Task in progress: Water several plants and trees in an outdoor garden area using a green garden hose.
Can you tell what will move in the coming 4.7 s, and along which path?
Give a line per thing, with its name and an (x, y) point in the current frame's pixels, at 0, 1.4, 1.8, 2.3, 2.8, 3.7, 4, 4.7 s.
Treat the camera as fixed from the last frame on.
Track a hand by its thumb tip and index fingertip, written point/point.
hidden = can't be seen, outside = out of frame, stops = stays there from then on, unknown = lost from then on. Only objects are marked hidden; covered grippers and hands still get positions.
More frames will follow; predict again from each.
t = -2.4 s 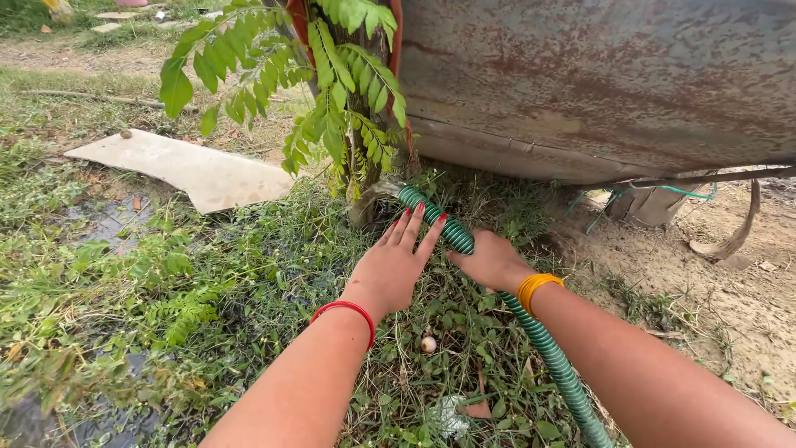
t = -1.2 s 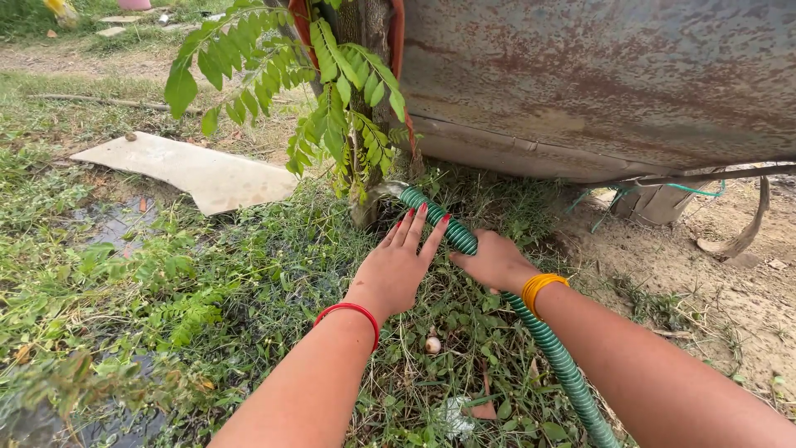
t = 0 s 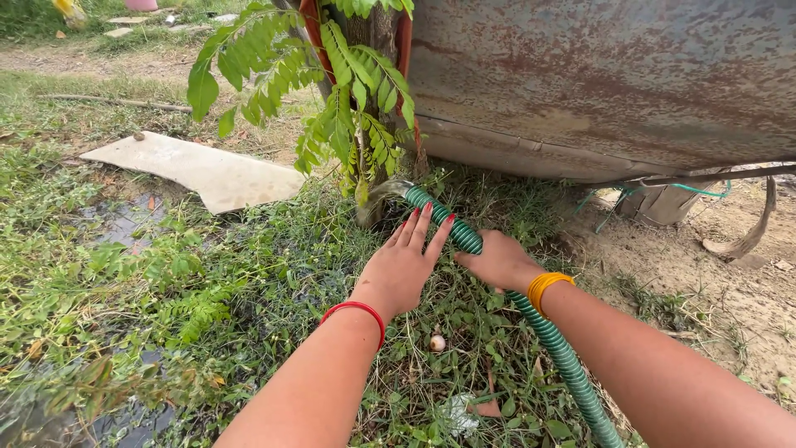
green ribbed garden hose: (525, 305) (526, 306) (528, 305) (526, 303) (497, 300) (368, 371) (370, 374) (374, 357)
left hand: (408, 276)/(446, 217) (412, 286)/(447, 218) (412, 282)/(448, 219) (410, 277)/(449, 217) (397, 277)/(428, 230) (344, 368)/(346, 349) (330, 370)/(335, 349) (336, 357)/(344, 335)
right hand: (455, 258)/(472, 257) (456, 258)/(473, 258) (458, 259)/(475, 259) (458, 259)/(474, 257) (440, 274)/(457, 271) (363, 403)/(368, 381) (353, 406)/(359, 381) (359, 376)/(377, 361)

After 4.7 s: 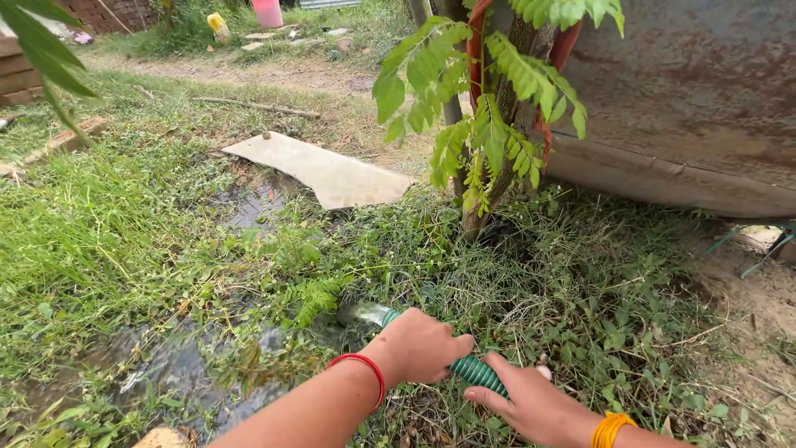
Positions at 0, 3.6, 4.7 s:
green ribbed garden hose: (485, 376) (442, 372) (450, 344)
left hand: (444, 368)/(453, 347) (345, 347)/(327, 332) (344, 315)/(314, 314)
right hand: (470, 393)/(486, 380) (459, 397)/(471, 394) (463, 369)/(478, 368)

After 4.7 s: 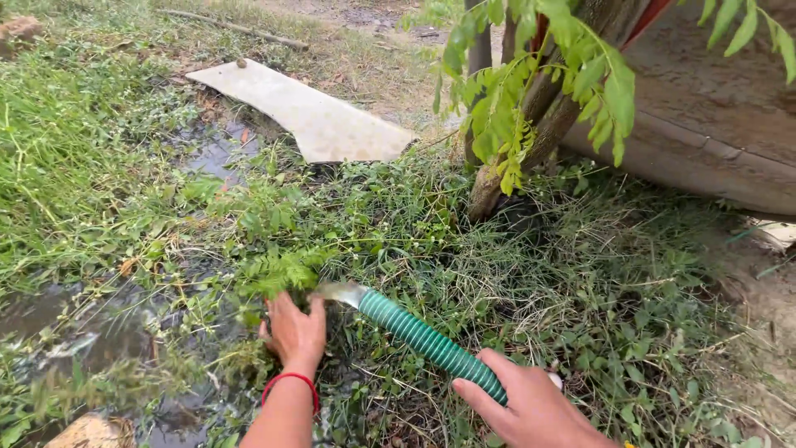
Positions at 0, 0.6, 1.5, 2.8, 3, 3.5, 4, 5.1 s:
green ribbed garden hose: (448, 356) (443, 344) (586, 239) (643, 262) (647, 263) (654, 255) (613, 260) (554, 319)
left hand: (318, 295)/(283, 291) (299, 283)/(287, 290) (471, 223)/(444, 192) (482, 212)/(450, 173) (456, 201)/(442, 185) (510, 163)/(507, 174) (585, 181)/(551, 193) (531, 250)/(535, 259)
right hand: (462, 391)/(479, 387) (466, 384)/(479, 378) (598, 272)/(608, 261) (624, 260)/(625, 263) (628, 256)/(629, 255) (640, 252)/(634, 251) (609, 273)/(620, 261) (564, 347)/(587, 320)

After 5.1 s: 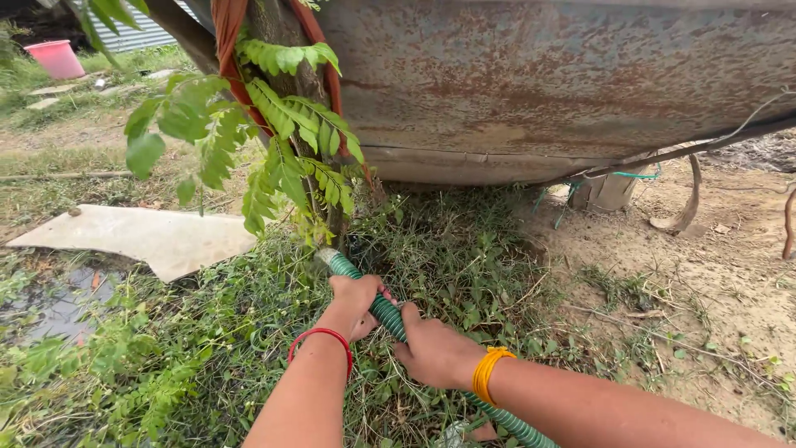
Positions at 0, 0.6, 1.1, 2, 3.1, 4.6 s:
green ribbed garden hose: (400, 329) (398, 320) (388, 309) (380, 318) (408, 314) (417, 319)
left hand: (375, 279)/(379, 285) (382, 279)/(373, 282) (384, 278)/(363, 275) (375, 290)/(357, 290) (403, 296)/(344, 289) (415, 298)/(342, 282)
right hand: (398, 350)/(413, 320) (391, 346)/(407, 350) (398, 328)/(413, 348) (391, 336)/(405, 350) (402, 320)/(423, 327) (410, 331)/(428, 324)

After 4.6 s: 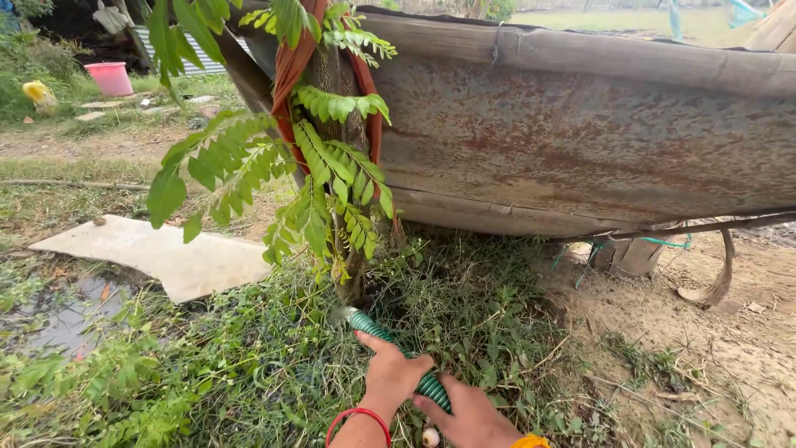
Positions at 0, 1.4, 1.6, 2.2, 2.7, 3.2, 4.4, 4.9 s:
left hand: (427, 360)/(351, 334) (423, 371)/(343, 352) (423, 372)/(344, 350) (426, 371)/(346, 348) stops

